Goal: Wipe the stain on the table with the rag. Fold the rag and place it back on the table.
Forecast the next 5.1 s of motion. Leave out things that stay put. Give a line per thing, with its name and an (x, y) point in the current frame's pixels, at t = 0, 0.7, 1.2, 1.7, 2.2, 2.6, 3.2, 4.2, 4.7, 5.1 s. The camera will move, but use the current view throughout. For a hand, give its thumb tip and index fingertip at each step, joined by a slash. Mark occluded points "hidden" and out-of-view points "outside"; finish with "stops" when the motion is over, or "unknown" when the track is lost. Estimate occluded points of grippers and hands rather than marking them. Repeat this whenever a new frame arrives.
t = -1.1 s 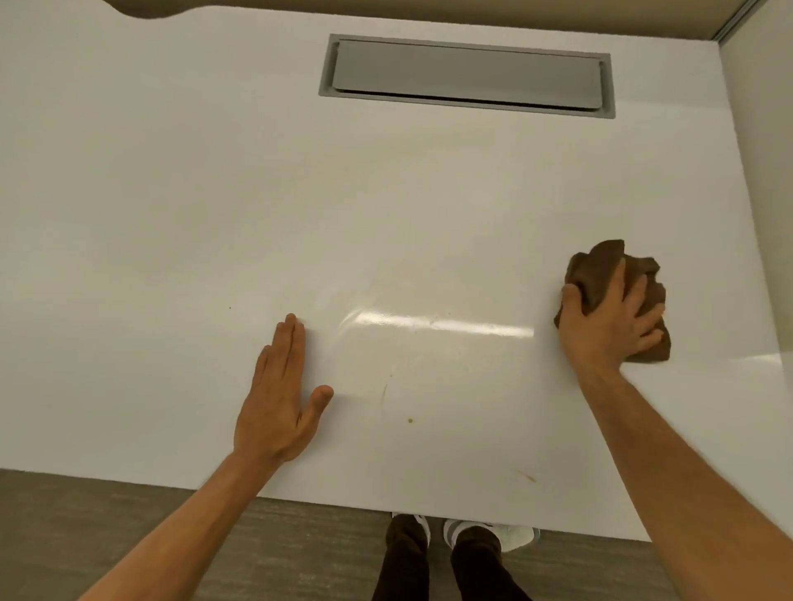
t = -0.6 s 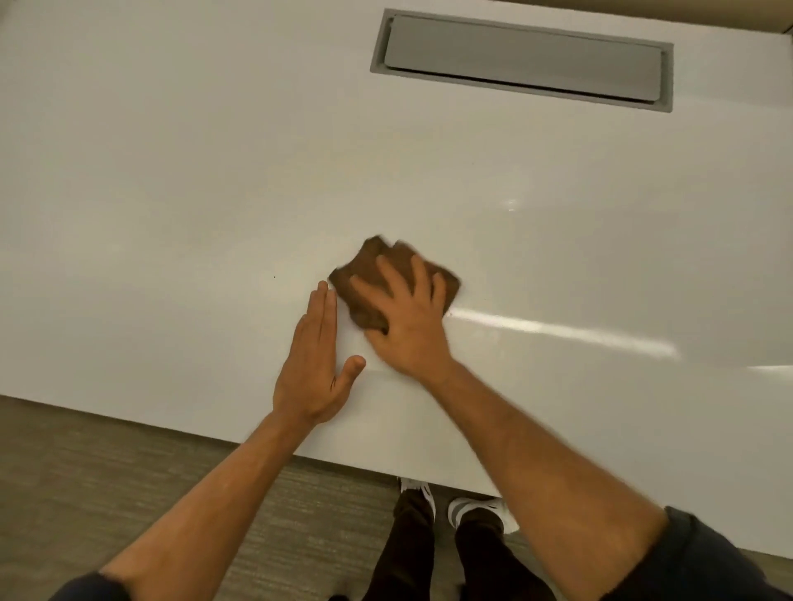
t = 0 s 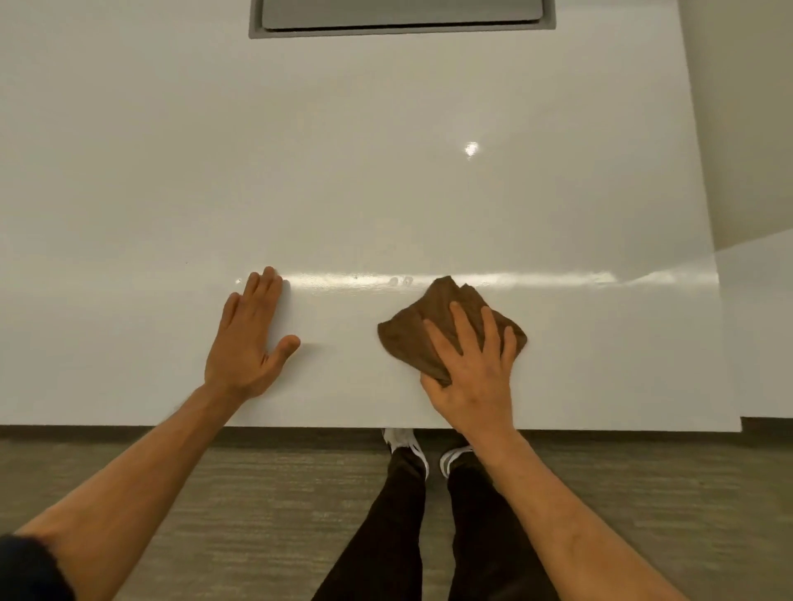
brown rag: (451, 328) (382, 274) (433, 362) (640, 356) outside outside (638, 235) outside (381, 263) (398, 262)
left hand: (282, 328)/(259, 276) (287, 331)/(264, 281) (318, 341)/(292, 286) (473, 347)/(461, 280) (744, 184)/(707, 147) (751, 79)/outside outside unknown
right hand: (420, 359)/(427, 314) (361, 313)/(357, 267) (453, 396)/(417, 362) (654, 365)/(629, 339) outside outside (609, 104)/(602, 2) unknown

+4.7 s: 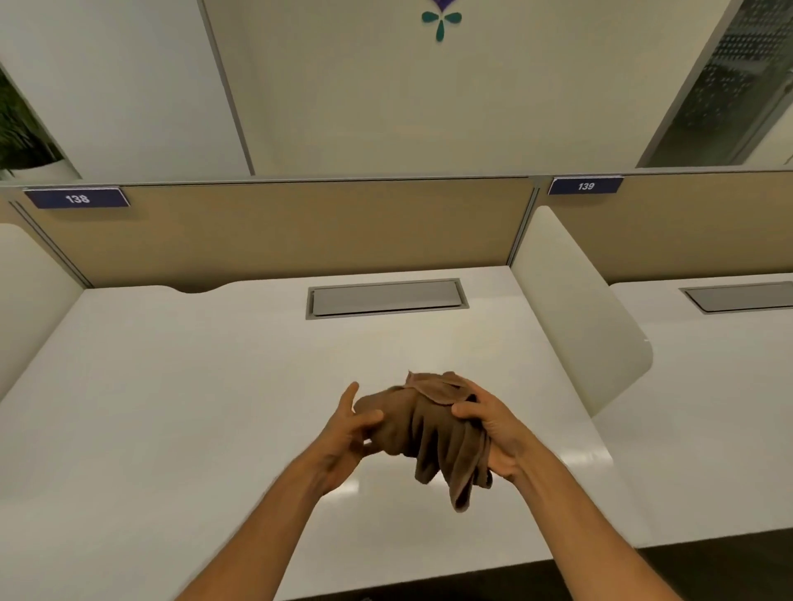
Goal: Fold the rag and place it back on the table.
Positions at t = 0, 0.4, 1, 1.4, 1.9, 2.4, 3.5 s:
brown rag: (428, 427) (431, 429) (436, 420) (446, 426) (459, 375) (421, 407) (540, 365)
left hand: (393, 416)/(367, 386) (386, 415)/(377, 370) (381, 389)/(382, 351) (392, 409)/(401, 392) (425, 356)/(421, 358) (410, 386)/(416, 362) (531, 371)/(516, 344)
right hand: (443, 412)/(436, 386) (473, 401)/(469, 391) (481, 418)/(476, 389) (487, 435)/(491, 428) (480, 356)/(488, 355) (451, 372)/(463, 334) (552, 365)/(556, 353)

